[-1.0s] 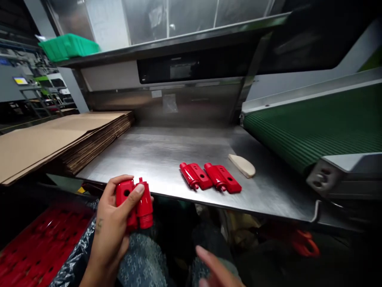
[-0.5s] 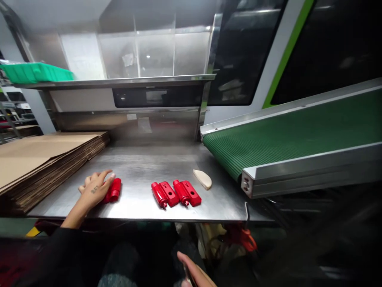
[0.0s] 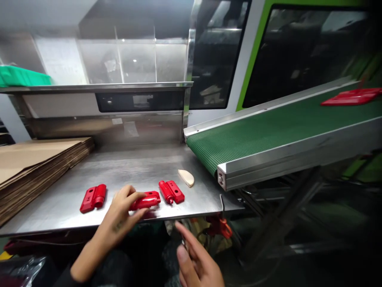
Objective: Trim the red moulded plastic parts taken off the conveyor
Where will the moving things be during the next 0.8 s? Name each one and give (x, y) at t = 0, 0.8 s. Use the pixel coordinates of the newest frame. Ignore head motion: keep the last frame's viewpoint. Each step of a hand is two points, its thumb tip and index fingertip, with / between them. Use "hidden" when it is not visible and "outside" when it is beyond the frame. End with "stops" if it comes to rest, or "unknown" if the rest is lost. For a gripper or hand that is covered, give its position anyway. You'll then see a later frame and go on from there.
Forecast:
red moulded plastic part: (145, 201) (127, 258)
left hand: (147, 208)/(150, 198) (121, 234)/(128, 226)

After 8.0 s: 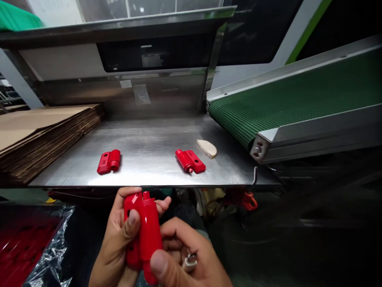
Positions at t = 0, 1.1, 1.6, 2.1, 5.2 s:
red moulded plastic part: (143, 234) hidden (145, 155) (142, 154) (142, 154)
red moulded plastic part: (190, 161) (190, 161) (190, 161) (198, 167) (179, 260)

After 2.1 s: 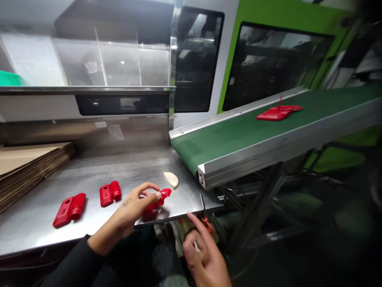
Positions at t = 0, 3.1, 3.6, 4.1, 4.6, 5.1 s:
red moulded plastic part: (156, 201) outside (132, 282) (129, 197) (131, 250) outside
slim metal trimming knife: hidden hidden hidden (145, 179) (156, 186) (156, 186)
beige half-round pad: (171, 179) (171, 179) (171, 179) (171, 179) (165, 172) (111, 241)
left hand: (163, 192)/(164, 192) (133, 244)/(139, 252) (120, 249)/(141, 265) (130, 177)/(130, 175) (115, 245)/(117, 216) (96, 259)/(137, 239)

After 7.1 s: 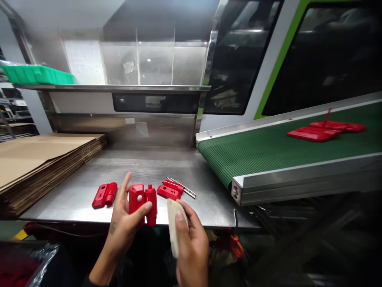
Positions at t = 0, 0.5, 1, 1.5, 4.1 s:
red moulded plastic part: (104, 195) (104, 195) (104, 195) (104, 195) (113, 208)
red moulded plastic part: (143, 203) (131, 261) (132, 246) (132, 234) (149, 193)
beige half-round pad: (175, 226) (138, 241) (131, 268) (152, 282) hidden
left hand: (151, 200)/(132, 175) (116, 228)/(147, 217) unknown
right hand: (179, 215)/(178, 205) (144, 250)/(139, 226) (133, 268)/(129, 239) (152, 276)/(151, 254) unknown

